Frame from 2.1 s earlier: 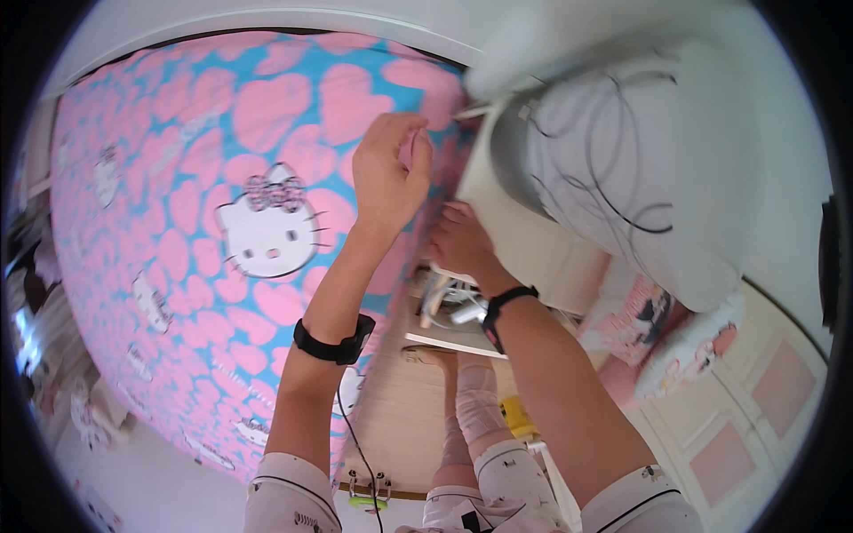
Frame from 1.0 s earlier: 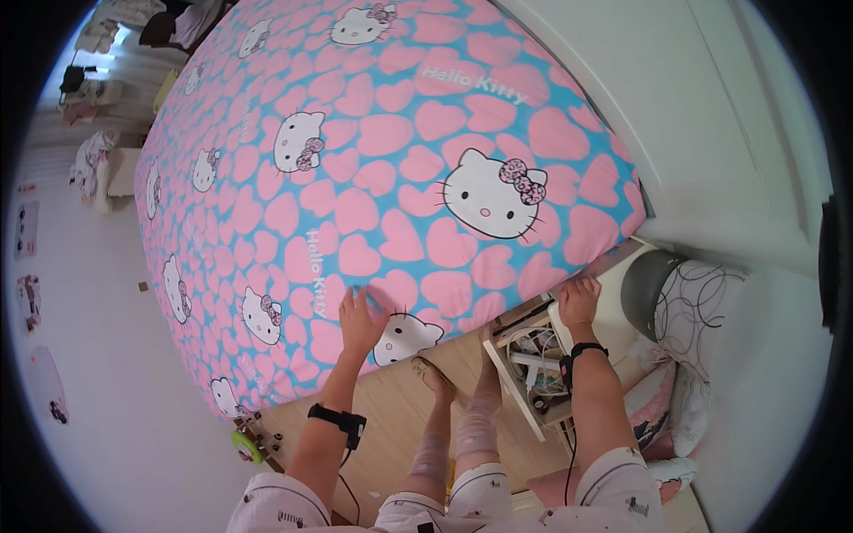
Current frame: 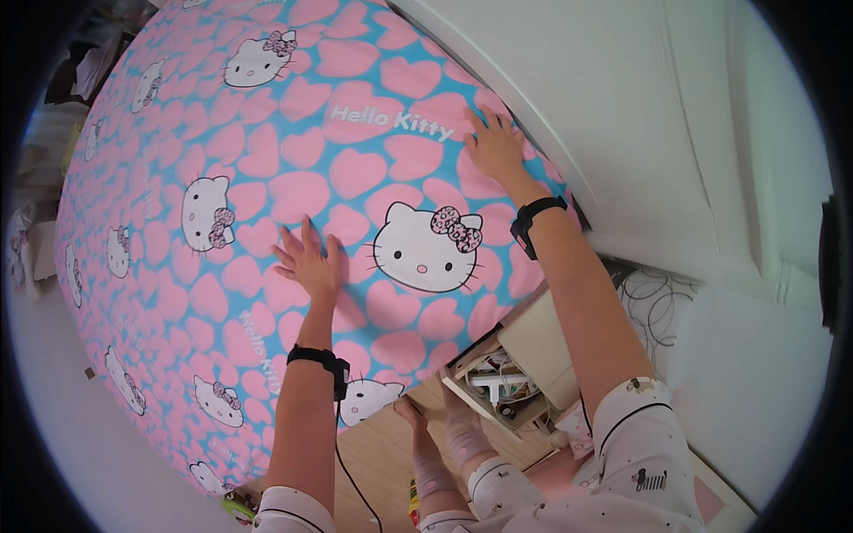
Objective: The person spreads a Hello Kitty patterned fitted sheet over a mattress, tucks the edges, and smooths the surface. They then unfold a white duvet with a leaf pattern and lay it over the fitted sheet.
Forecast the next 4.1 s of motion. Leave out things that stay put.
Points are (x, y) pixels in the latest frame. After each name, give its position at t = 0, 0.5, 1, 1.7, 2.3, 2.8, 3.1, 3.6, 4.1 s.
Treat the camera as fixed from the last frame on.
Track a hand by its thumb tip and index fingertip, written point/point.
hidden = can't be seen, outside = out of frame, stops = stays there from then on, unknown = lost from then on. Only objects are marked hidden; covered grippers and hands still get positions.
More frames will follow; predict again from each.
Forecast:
pink and blue Hello Kitty sheet: (253, 200) (262, 170) (237, 124) (213, 114) (204, 78) (197, 74) (200, 79) (189, 71) (191, 50)
left hand: (330, 239)/(305, 220) (331, 242)/(305, 225) (241, 110)/(231, 98) (245, 81)/(235, 64) (247, 84)/(236, 68) (246, 88)/(236, 73) (245, 84)/(235, 74) (245, 90)/(236, 79) (196, 20)/(186, 18)
right hand: (469, 135)/(471, 110) (461, 86)/(463, 84) (469, 98)/(471, 93) (470, 91)/(480, 98) (355, 9)/outside outside outside outside outside

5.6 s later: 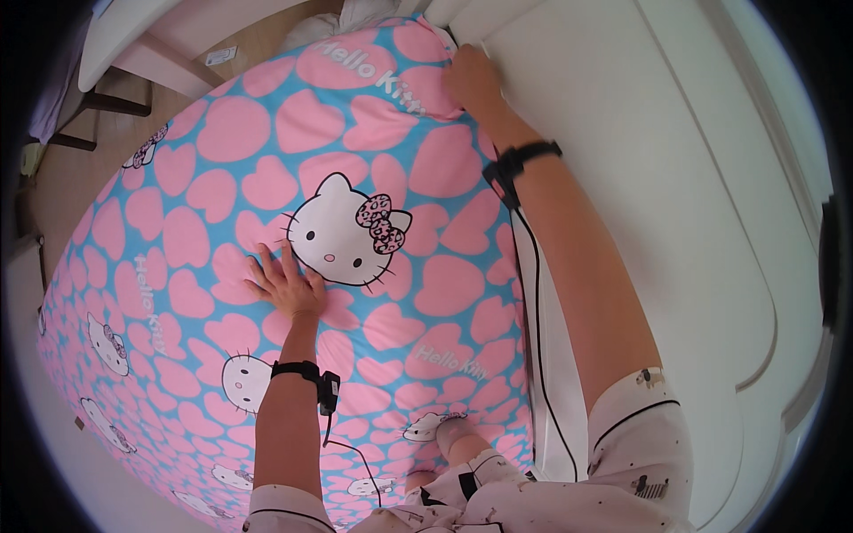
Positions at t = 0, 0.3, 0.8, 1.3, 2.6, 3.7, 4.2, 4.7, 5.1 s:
pink and blue Hello Kitty sheet: (293, 326) (283, 322) (275, 325) (299, 350) stops
left hand: (308, 268)/(286, 241) (308, 269)/(286, 241) (308, 269)/(286, 241) (308, 267)/(286, 240) (304, 263)/(282, 240) (361, 431)/(344, 430) (360, 428)/(343, 426) (351, 423)/(333, 424) (361, 433)/(344, 427)
right hand: (459, 66)/(463, 66) (444, 25)/(446, 24) (415, 26)/(418, 23) (449, 254)/(469, 227) (460, 296)/(471, 275) (464, 274)/(475, 258) (468, 428)/(472, 422) (452, 455)/(459, 445) (453, 457)/(460, 449)

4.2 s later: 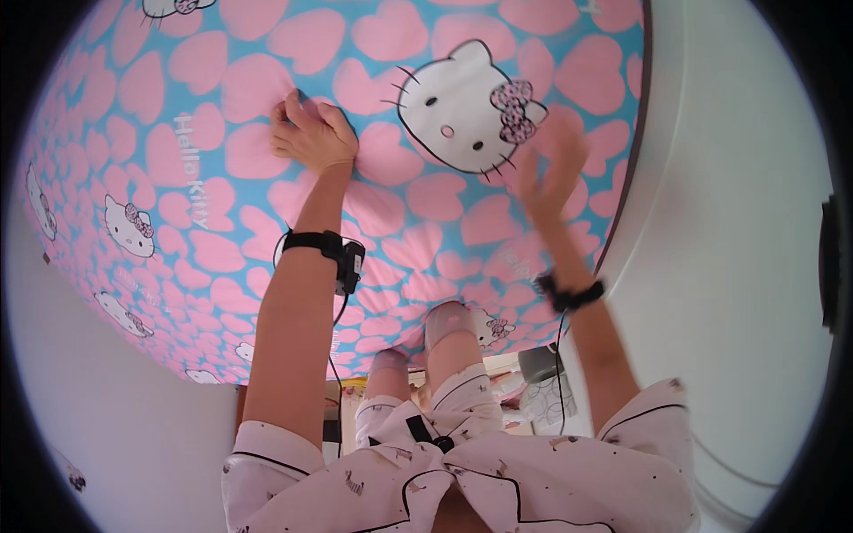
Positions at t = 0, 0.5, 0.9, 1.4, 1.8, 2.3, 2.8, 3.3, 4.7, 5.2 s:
left hand: (325, 104)/(295, 91) (311, 86)/(279, 79) (322, 105)/(296, 92) (349, 295)/(340, 282) (349, 291)/(340, 275) (350, 289)/(341, 275) (349, 288)/(339, 275) (348, 289)/(338, 276) (350, 288)/(339, 276) (360, 297)/(352, 284)
right hand: (531, 147)/(547, 123) (463, 253)/(480, 236) (464, 255)/(481, 238) (469, 252)/(486, 238) (426, 268)/(434, 261) (407, 231)/(413, 233) (462, 254)/(471, 251) (466, 234)/(475, 230) (427, 306)/(428, 308) (435, 385)/(439, 386)

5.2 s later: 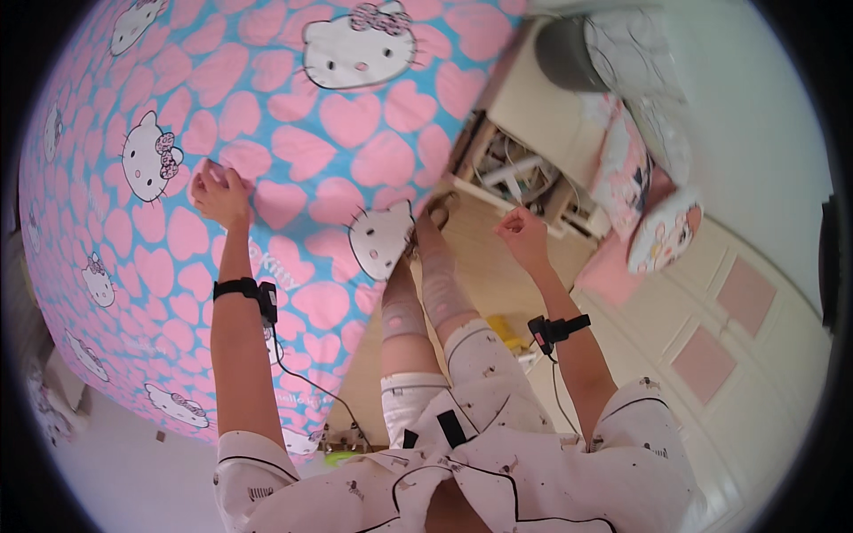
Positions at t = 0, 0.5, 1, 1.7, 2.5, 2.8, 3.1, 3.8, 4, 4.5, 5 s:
pink and blue Hello Kitty sheet: (193, 133) (193, 133) (193, 133) (193, 133) (193, 133) (193, 133) (193, 133) (193, 133) (202, 415) (195, 397) (198, 391)
left hand: (230, 171)/(209, 164) (375, 287)/(367, 266) (344, 314)/(337, 304) (421, 440)/(413, 433) (431, 441)/(425, 434) (443, 452)/(437, 447) (424, 477)/(419, 473) (412, 491)/(411, 488) (403, 490)/(402, 487) (360, 490)/(360, 486) (338, 489)/(337, 486)
right hand: (494, 227)/(503, 223) (542, 263)/(549, 262) (556, 253)/(559, 238) (565, 200)/(557, 180) (619, 178)/(612, 167) (531, 309)/(523, 291) (452, 346)/(449, 336) (314, 467)/(310, 463) (336, 466)/(330, 460) (314, 447)/(305, 447) (317, 438)/(317, 436)

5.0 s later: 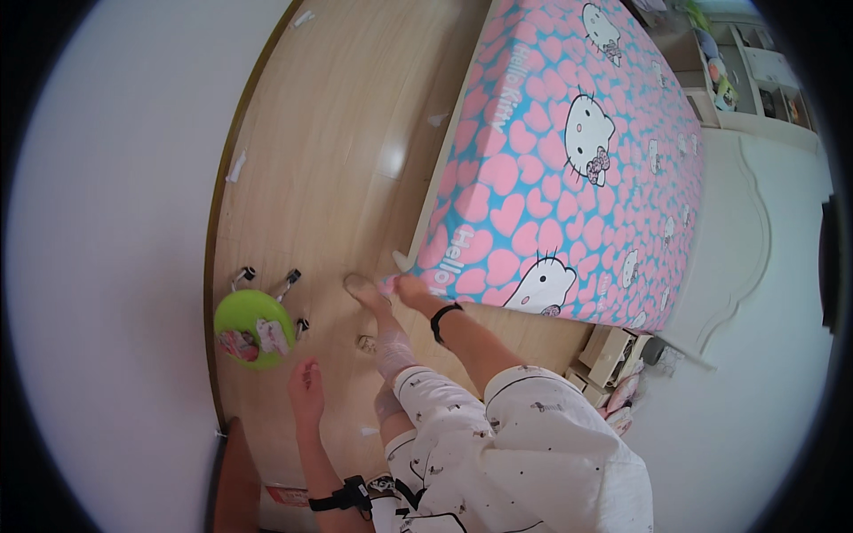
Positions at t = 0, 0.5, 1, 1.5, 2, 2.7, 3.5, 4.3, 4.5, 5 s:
pink and blue Hello Kitty sheet: (586, 173) (622, 152) (622, 152) (629, 106) (626, 48) (617, 24) (600, 12) outside outside outside
left hand: (316, 369)/(316, 362) (225, 307)/(227, 299) (259, 21)/(266, 23) outside outside outside outside outside outside outside
right hand: (399, 290)/(399, 288) (382, 235)/(381, 231) (501, 166)/(500, 165) (506, 62)/(503, 69) (510, 2)/(509, 9) outside outside outside outside outside

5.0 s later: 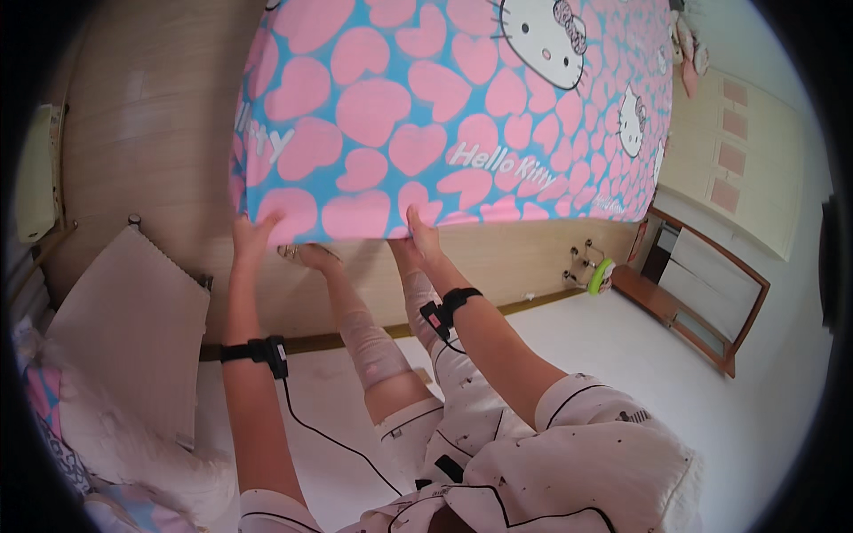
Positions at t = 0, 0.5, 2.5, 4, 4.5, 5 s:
pink and blue Hello Kitty sheet: (480, 87) (482, 113) (452, 77) (541, 76) (541, 82) (556, 98)
left hand: (281, 211)/(270, 201) (265, 215)/(258, 213) (315, 153)/(327, 156) (450, 150)/(451, 152) (500, 177)/(502, 181) (521, 177)/(521, 175)
right hand: (411, 205)/(403, 204) (413, 205)/(411, 203) (450, 176)/(432, 166) (516, 180)/(506, 176) (564, 213)/(553, 196) (577, 207)/(574, 205)

